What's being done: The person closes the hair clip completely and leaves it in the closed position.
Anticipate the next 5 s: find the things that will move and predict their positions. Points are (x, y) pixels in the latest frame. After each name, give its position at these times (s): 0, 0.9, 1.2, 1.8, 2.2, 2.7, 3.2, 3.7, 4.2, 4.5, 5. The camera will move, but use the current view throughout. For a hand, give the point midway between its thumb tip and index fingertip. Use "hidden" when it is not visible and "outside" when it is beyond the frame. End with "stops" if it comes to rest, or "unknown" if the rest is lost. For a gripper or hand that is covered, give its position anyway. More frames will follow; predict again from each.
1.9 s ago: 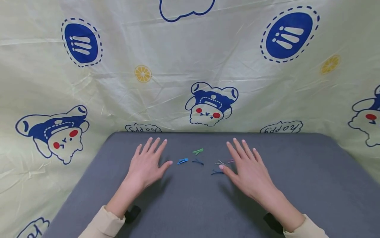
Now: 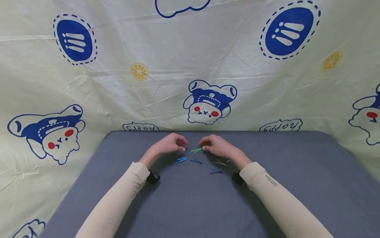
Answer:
green snap hair clip: (197, 150) (196, 150) (195, 150) (200, 148) (201, 146) (203, 143) (206, 144) (209, 147) (213, 153) (215, 157) (216, 165)
left hand: (193, 147) (195, 149) (195, 149) (195, 146) (196, 144) (197, 143) (200, 143) (202, 146) (204, 152) (204, 158) (209, 164)
right hand: (207, 146) (205, 149) (205, 149) (209, 148) (210, 145) (211, 143) (216, 145) (219, 147) (222, 153) (224, 158) (225, 165)

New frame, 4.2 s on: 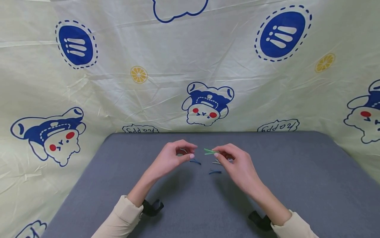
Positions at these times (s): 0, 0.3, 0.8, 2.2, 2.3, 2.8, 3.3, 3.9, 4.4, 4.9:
green snap hair clip: (210, 152) (212, 156) (213, 164) (210, 171) (210, 171) (210, 170) (211, 170) (208, 170) (208, 171) (204, 172)
left hand: (202, 152) (202, 157) (207, 164) (213, 172) (213, 172) (214, 172) (214, 171) (211, 172) (210, 173) (206, 173)
right hand: (220, 153) (222, 157) (223, 164) (219, 172) (219, 172) (219, 172) (221, 170) (218, 171) (217, 172) (212, 173)

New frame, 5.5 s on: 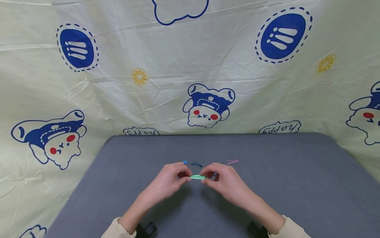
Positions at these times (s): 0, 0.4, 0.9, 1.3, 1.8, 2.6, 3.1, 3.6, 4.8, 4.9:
green snap hair clip: (198, 177) (195, 179) (193, 185) stops
left hand: (198, 179) (196, 180) (195, 184) (195, 186) (195, 187) (193, 168) (193, 156) (195, 156) (192, 158) (192, 157)
right hand: (207, 179) (205, 181) (204, 186) (204, 187) (205, 188) (209, 171) (210, 160) (205, 163) stops

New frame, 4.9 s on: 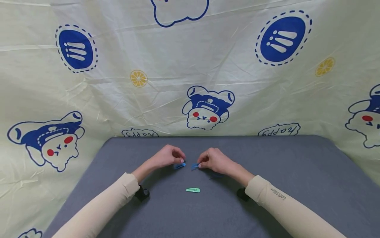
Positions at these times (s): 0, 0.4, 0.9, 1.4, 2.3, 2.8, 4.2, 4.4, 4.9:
blue snap hair clip: (196, 166) (199, 162) (203, 159) (206, 161) (214, 177) (211, 183) (212, 187) stops
left hand: (191, 159) (191, 157) (192, 157) (195, 159) (203, 171) (210, 183) (216, 186) stops
right hand: (204, 165) (207, 161) (212, 159) (216, 160) (223, 174) (221, 182) (223, 184) (222, 184) (222, 180)

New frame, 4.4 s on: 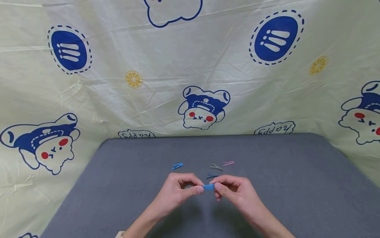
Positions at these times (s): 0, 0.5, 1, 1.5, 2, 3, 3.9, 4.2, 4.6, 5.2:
left hand: (212, 186) (212, 185) (211, 184) (210, 185) (210, 187) (209, 187) (211, 191) (211, 190) (210, 181) (210, 176)
right hand: (218, 183) (218, 179) (217, 184) (217, 185) (218, 187) (218, 187) (219, 191) (220, 189) (225, 177) (223, 176)

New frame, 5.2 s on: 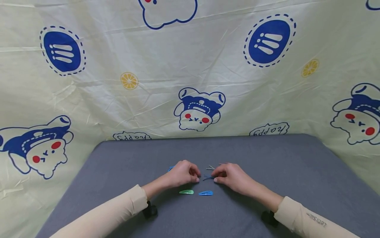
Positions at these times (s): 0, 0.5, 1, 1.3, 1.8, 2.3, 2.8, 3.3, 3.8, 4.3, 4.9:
blue snap hair clip: (209, 178) (209, 179) (211, 177) (211, 173) (211, 170) (210, 176) (210, 182) (206, 186) (206, 185) (207, 189) (206, 188)
left hand: (206, 177) (206, 178) (204, 178) (203, 174) (205, 173) (206, 178) (206, 183) (210, 187) (209, 185) (210, 189) (211, 188)
right hand: (219, 177) (218, 177) (219, 175) (219, 172) (220, 170) (221, 176) (221, 183) (216, 188) (216, 186) (218, 188) (217, 183)

